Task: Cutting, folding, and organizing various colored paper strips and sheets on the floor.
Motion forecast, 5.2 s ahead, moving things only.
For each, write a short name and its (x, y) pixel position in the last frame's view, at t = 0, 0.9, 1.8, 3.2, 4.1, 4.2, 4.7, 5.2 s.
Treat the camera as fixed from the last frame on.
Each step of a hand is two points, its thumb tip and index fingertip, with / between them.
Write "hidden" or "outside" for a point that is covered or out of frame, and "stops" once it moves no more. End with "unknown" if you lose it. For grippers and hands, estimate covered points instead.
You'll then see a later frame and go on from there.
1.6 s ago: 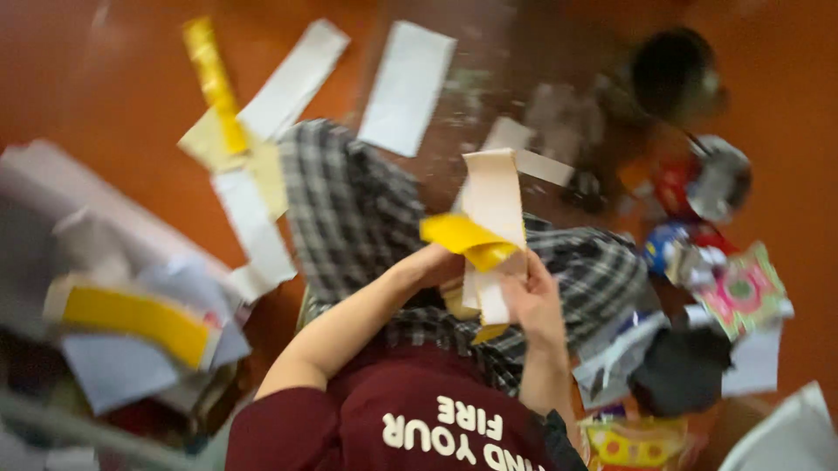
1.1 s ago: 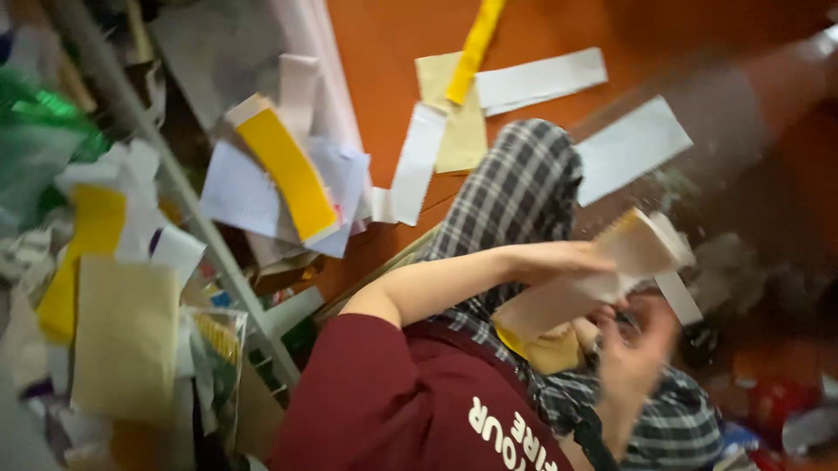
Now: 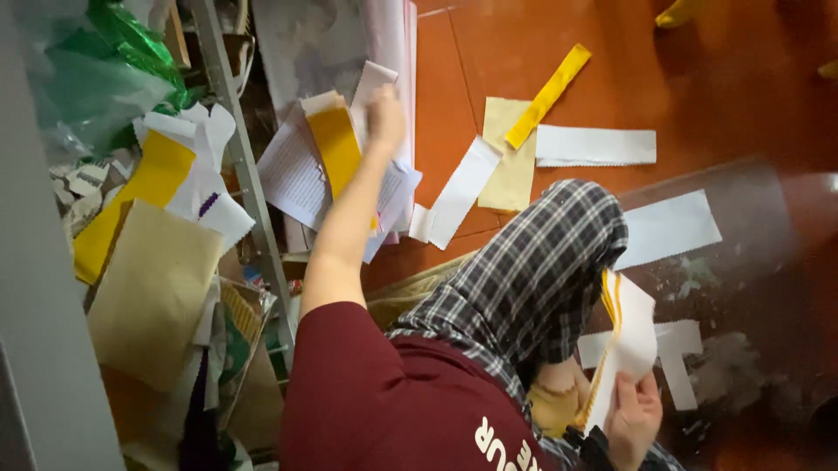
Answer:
bundle of yellow and cream paper strips: (621, 343) (612, 360) (399, 160) (352, 143) stops
red paper strip with pale pink back: (373, 98) (413, 97) (448, 142) (448, 131) (559, 260) stops
white paper strip: (461, 192) (461, 192) (461, 192) (461, 192) (461, 192) (461, 192) (478, 166) (438, 147)
left hand: (407, 102)/(395, 98) (402, 91)/(404, 77) (406, 163)/(376, 113) (457, 170)/(432, 149) (499, 197)/(489, 190) (466, 186)/(451, 164) (458, 184)/(456, 161) (427, 145)/(423, 105)
right hand: (625, 376)/(628, 358) (626, 373)/(629, 357) (454, 298)/(477, 243) (479, 288)/(476, 262) (558, 281)/(575, 274) stops

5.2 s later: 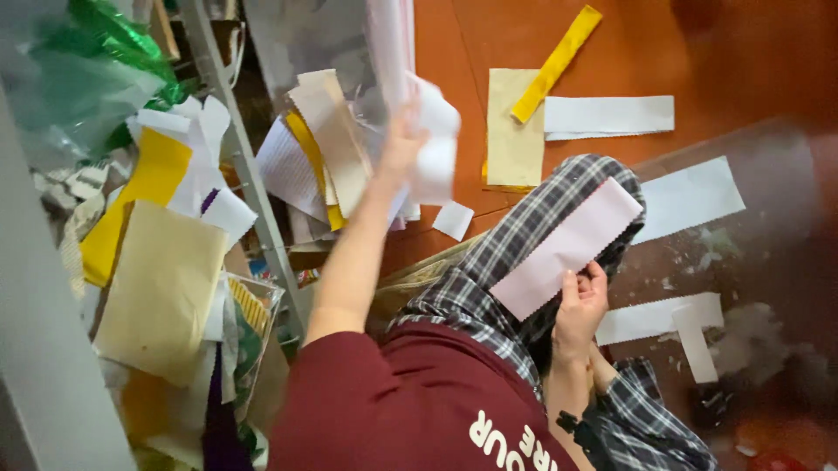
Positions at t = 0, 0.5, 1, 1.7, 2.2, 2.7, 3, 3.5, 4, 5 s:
red paper strip with pale pink back: (568, 247) (563, 244) (555, 242) (551, 250) (550, 249) (548, 257) (567, 270) (615, 274) (561, 256) (546, 258)
second red paper strip with pale pink back: hidden hidden hidden hidden hidden hidden (526, 264) (527, 275) (339, 135) (337, 135)
white paper strip: (433, 141) (329, 148) (348, 203) stops
left hand: (424, 137)/(415, 96) (319, 154)/(294, 123) (435, 157)/(430, 136) (566, 207)/(579, 197) (565, 217)/(586, 201) (575, 206)/(582, 203) (571, 210)/(585, 197) (570, 221)/(589, 219) (329, 111)/(329, 106) (294, 95)/(284, 77)
right hand: (570, 272)/(588, 258) (558, 266)/(582, 254) (563, 258)/(564, 261) (569, 271)/(567, 273) (555, 263)/(556, 271) (568, 270)/(554, 275) (594, 290)/(587, 279) (654, 309)/(627, 316) (579, 289)/(570, 287) (562, 285)/(561, 273)

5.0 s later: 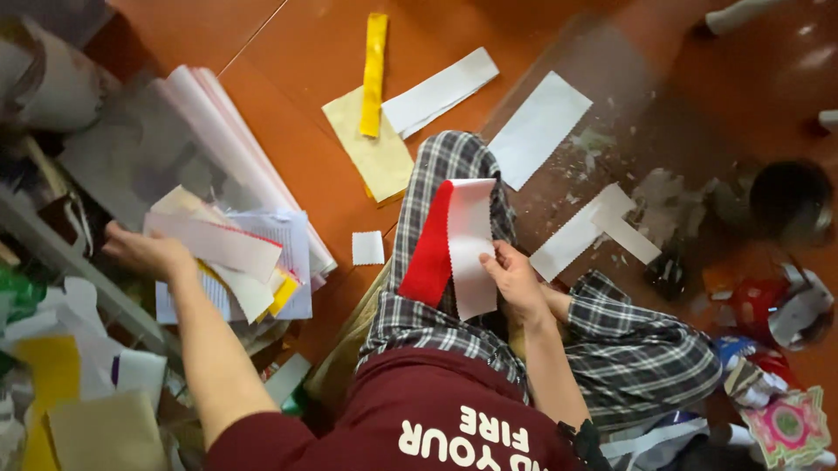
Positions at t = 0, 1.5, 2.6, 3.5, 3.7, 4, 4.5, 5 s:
red paper strip with pale pink back: (461, 242) (570, 204) (512, 269) (555, 250) (564, 246) (574, 242) (555, 241) (532, 258)
second red paper strip with pale pink back: (216, 243) (218, 250) (218, 250) (243, 243) (245, 243) (233, 237) (231, 232) (270, 206)
black scissors: (668, 270) (684, 240) (571, 299) (560, 289) stops
left hand: (157, 230)/(136, 221) (565, 193)/(562, 175) (527, 257)/(543, 228) (181, 248)/(182, 255) (182, 245)/(180, 249) (169, 238)/(171, 240) (172, 230)/(151, 226) (258, 194)/(235, 173)
right hand: (484, 259)/(479, 248) (655, 268)/(702, 241) (572, 299)/(564, 276) unknown

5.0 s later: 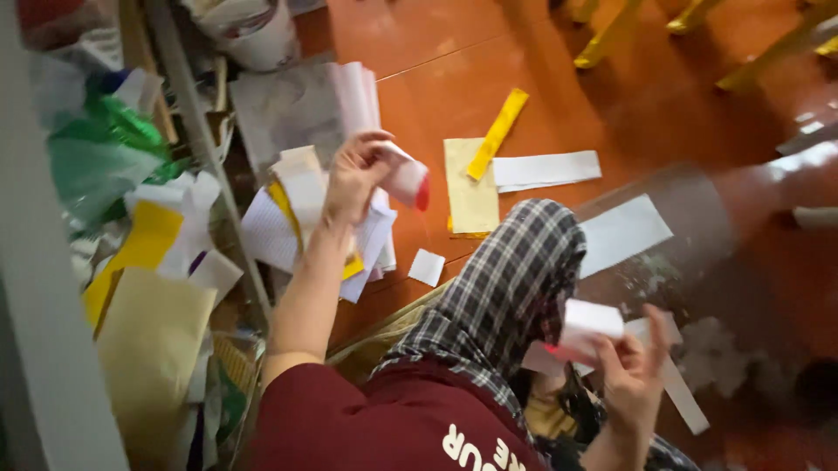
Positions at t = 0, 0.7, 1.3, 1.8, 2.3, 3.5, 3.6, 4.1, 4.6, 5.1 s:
red paper strip with pale pink back: (585, 334) (576, 282) (622, 303) (596, 287) (588, 294) (707, 386) (708, 383) (663, 342) (680, 358) (664, 386)
second red paper strip with pale pink back: (402, 174) (529, 264) (439, 261) (332, 213) (351, 214) stops
black scissors: (581, 384) (581, 384) (581, 384) (581, 384) (581, 384) (581, 384) (581, 384) (589, 376) outside outside
left hand: (395, 161)/(390, 137) (564, 264)/(575, 237) (415, 173)/(416, 172) (294, 161)/(290, 160) (560, 284)/(564, 272) (727, 396)/(728, 373) (724, 396)/(735, 338) (663, 329)/(699, 319) (680, 349)/(721, 339) (677, 384)/(719, 383)
right hand: (598, 344)/(650, 306) (588, 287)/(577, 295) (682, 328)/(683, 329) (651, 313)/(653, 311) (613, 319)/(620, 325) (704, 406)/(760, 426) (710, 405)/(771, 424) (578, 392)/(599, 376) outside/(615, 445) outside/(635, 412)

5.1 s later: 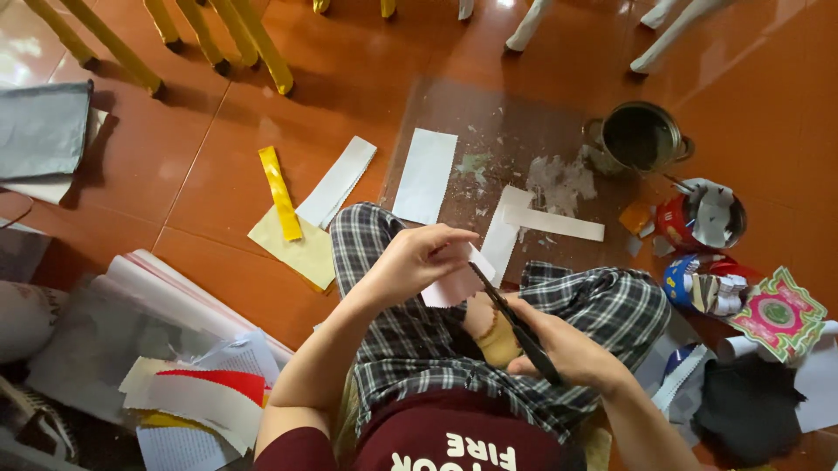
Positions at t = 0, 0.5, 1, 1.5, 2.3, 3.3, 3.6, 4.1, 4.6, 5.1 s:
red paper strip with pale pink back: (456, 277) (454, 280) (440, 264) (468, 279) (470, 281) (483, 243) (507, 237) (481, 246) (460, 294) (474, 351)
black scissors: (519, 327) (510, 320) (514, 301) hidden hidden (492, 273) stops
left hand: (460, 266)/(474, 240) (456, 274)/(473, 256) (440, 248)/(456, 225) (451, 286)/(476, 267) (481, 229)/(474, 200) (489, 245)/(488, 219) (441, 274)/(443, 261) (412, 250)/(419, 226) (388, 303)/(402, 289) (463, 328)/(494, 313)
right hand: (504, 376)/(488, 300) (495, 372)/(486, 314) (513, 324)/(500, 278) (506, 280)/(490, 255) (492, 240)/(490, 243) (497, 244)/(491, 240) (570, 219)/(579, 215) (559, 242)/(562, 239) (549, 290)/(542, 278) (556, 316)/(533, 323)

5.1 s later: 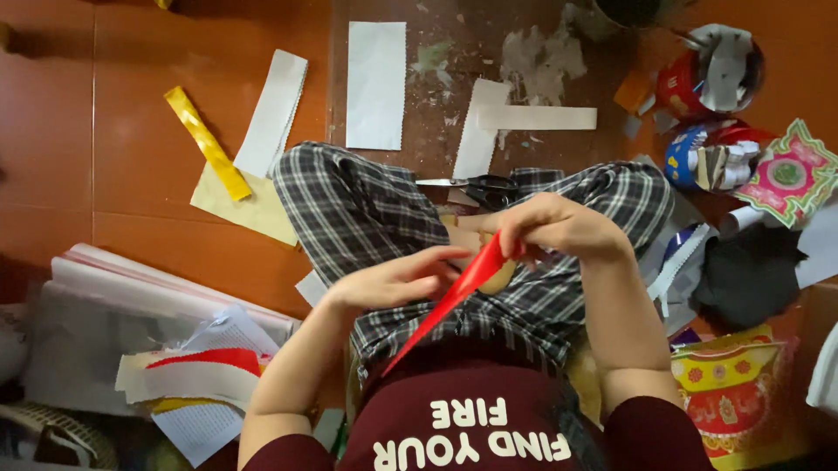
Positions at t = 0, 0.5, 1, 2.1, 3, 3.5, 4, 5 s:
red paper strip with pale pink back: (452, 298) (446, 266) (446, 269) (443, 211) (413, 174) (411, 209) (418, 230) (392, 164)
black scissors: (474, 187) (474, 187) (474, 187) (474, 187) (474, 187) (474, 187) (460, 186) (437, 234)
left hand: (434, 279)/(468, 250) (456, 235)/(468, 237) (457, 237)/(464, 247) (433, 214)/(442, 228) (445, 185)/(384, 128) (387, 145)/(386, 127) (410, 156)/(422, 159) (378, 142)/(384, 166)
right hand: (536, 243)/(511, 257) (481, 227)/(479, 221) (454, 215)/(456, 221) (428, 187)/(430, 190) (439, 181)/(434, 172) (506, 186)/(500, 174) (493, 207)/(477, 165) (399, 286)/(410, 200)

